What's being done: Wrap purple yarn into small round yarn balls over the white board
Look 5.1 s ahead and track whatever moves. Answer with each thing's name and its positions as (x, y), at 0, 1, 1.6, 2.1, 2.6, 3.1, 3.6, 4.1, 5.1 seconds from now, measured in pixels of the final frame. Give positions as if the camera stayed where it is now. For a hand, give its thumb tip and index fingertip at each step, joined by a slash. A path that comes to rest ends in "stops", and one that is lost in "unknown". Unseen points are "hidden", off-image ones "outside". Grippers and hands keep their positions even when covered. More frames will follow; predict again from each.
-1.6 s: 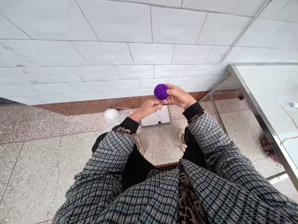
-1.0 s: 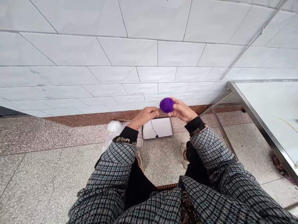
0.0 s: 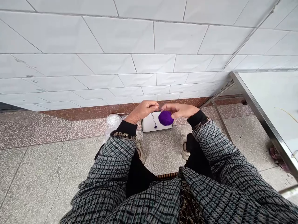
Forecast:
large purple yarn ball: (166, 118) (172, 95) (169, 99) (166, 112) (169, 95) (173, 89) (172, 94) (171, 101) (168, 113)
left hand: (159, 107)/(158, 111) (161, 106)/(159, 110) (159, 105)/(158, 109) (162, 112)/(161, 115) (167, 116)/(164, 119) (165, 113)/(163, 117) (163, 110)/(161, 113) (163, 111)/(162, 114) (163, 108)/(160, 112)
right hand: (169, 120)/(162, 112) (172, 96)/(169, 93) (170, 101)/(167, 96) (166, 116)/(165, 108) (167, 96)/(172, 92) (170, 93)/(172, 90) (174, 97)/(170, 92) unknown

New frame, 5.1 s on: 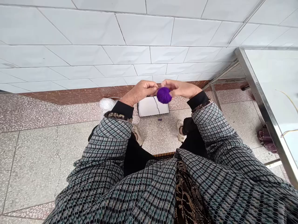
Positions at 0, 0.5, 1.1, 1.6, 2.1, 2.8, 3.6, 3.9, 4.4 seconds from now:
large purple yarn ball: (164, 95) (168, 74) (170, 71) (165, 94) (172, 67) (168, 78) (200, 58) (203, 65) (187, 66)
left hand: (159, 90)/(156, 94) (164, 97)/(161, 102) (160, 92)/(157, 97) (160, 92)/(158, 97) (163, 100)/(160, 104) (160, 100)/(157, 103) (140, 106)/(136, 108) (133, 110)/(128, 113) (127, 103)/(128, 104)
right hand: (165, 98)/(164, 89) (166, 73)/(170, 71) (174, 68)/(171, 66) (164, 96)/(164, 87) (173, 65)/(174, 66) (170, 75)/(167, 73) (203, 51)/(197, 60) (209, 63)/(203, 67) (187, 59)/(185, 65)

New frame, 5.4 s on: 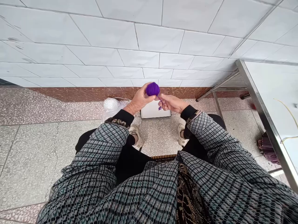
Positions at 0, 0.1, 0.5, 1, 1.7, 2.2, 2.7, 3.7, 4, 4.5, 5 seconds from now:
large purple yarn ball: (153, 90) (150, 89) (147, 104) (153, 113) (163, 101) stops
small purple yarn bundle: hidden hidden hidden hidden hidden hidden hidden (169, 100) (173, 92) (169, 98) (169, 102)
left hand: (155, 97)/(154, 84) (153, 93)/(152, 87) (150, 103)/(149, 105) (157, 106)/(157, 106) (155, 93)/(155, 95) (162, 89)/(166, 87) (165, 91)/(164, 93) (164, 92)/(165, 97) (167, 101)/(168, 105) (162, 92)/(164, 95) (164, 94)/(165, 98)
right hand: (156, 95)/(156, 100) (160, 101)/(160, 103) (172, 111)/(170, 115) (170, 114)/(168, 117) (166, 96)/(166, 98) (166, 93)/(166, 95) (168, 92)/(169, 95) (165, 96)/(166, 99) (171, 85)/(172, 89) (166, 92)/(167, 97) (166, 99)/(168, 103)

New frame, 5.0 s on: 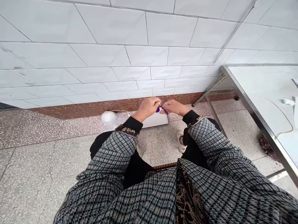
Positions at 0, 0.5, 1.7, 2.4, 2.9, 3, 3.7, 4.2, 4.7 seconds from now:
small purple yarn bundle: (164, 110) (164, 106) (167, 98) (165, 102) (164, 106) (166, 101) (163, 108) (162, 109) (158, 103)
left hand: (158, 102)/(160, 106) (160, 105)/(160, 108) (160, 106)/(160, 110) (159, 105)/(159, 108) (155, 101)/(156, 105) (158, 105)/(158, 108) (157, 101)/(158, 104) (155, 102)/(156, 105) (159, 108)/(158, 113)
right hand: (161, 107)/(163, 110) (162, 105)/(164, 108) (164, 91)/(168, 98) (160, 95)/(165, 102) (159, 101)/(163, 105) (162, 94)/(165, 101) (158, 102)/(162, 107) (156, 106)/(161, 109) (158, 103)/(160, 107)

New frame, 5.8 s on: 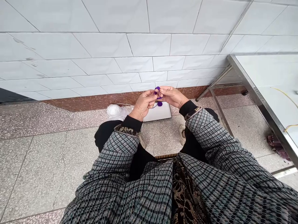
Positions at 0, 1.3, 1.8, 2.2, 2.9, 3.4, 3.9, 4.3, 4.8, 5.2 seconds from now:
small purple yarn bundle: (158, 91) (154, 93) (153, 92) (153, 95) (158, 98) (160, 92) (159, 98) (160, 99) (161, 96) (162, 100)
left hand: (160, 94)/(158, 94) (156, 96)/(155, 89) (153, 94)/(150, 93) (155, 97)/(152, 96) (153, 98)/(153, 99) (160, 101)/(161, 105) (155, 100)/(155, 104) (160, 105)/(159, 109) (159, 103)/(159, 107) (160, 105)/(161, 109)
right hand: (153, 88)/(160, 93) (152, 91)/(152, 94) (153, 88)/(154, 90) (149, 95)/(156, 94) (158, 98)/(158, 97) (160, 91)/(162, 91) (155, 99)/(159, 98) (161, 100)/(162, 99) (156, 96)/(162, 96) (164, 99)/(163, 99)

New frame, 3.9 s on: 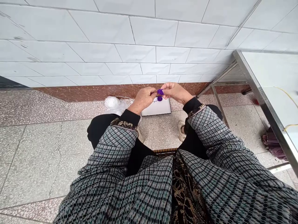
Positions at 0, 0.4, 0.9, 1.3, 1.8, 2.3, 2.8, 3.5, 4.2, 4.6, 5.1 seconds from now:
small purple yarn bundle: (160, 92) (161, 93) (162, 90) (163, 94) (162, 91) (163, 99) (163, 89) (161, 86) (160, 92) (163, 92) (164, 86)
left hand: (156, 94)/(156, 97) (161, 99)/(160, 103) (160, 97)/(160, 101) (161, 99)/(162, 103) (160, 93)/(161, 94) (160, 96)/(160, 100) (163, 100)/(163, 104) (161, 92)/(159, 92) (158, 94)/(158, 97) (161, 98)/(162, 100) (163, 98)/(163, 103)
right hand: (156, 93)/(160, 91) (163, 94)/(163, 93) (158, 90)/(164, 90) (165, 94)/(165, 94) (158, 90)/(163, 91) (165, 100)/(165, 99) (161, 90)/(166, 89) (156, 84)/(163, 88) (157, 93)/(161, 91) (162, 94)/(163, 93) (161, 85)/(166, 86)

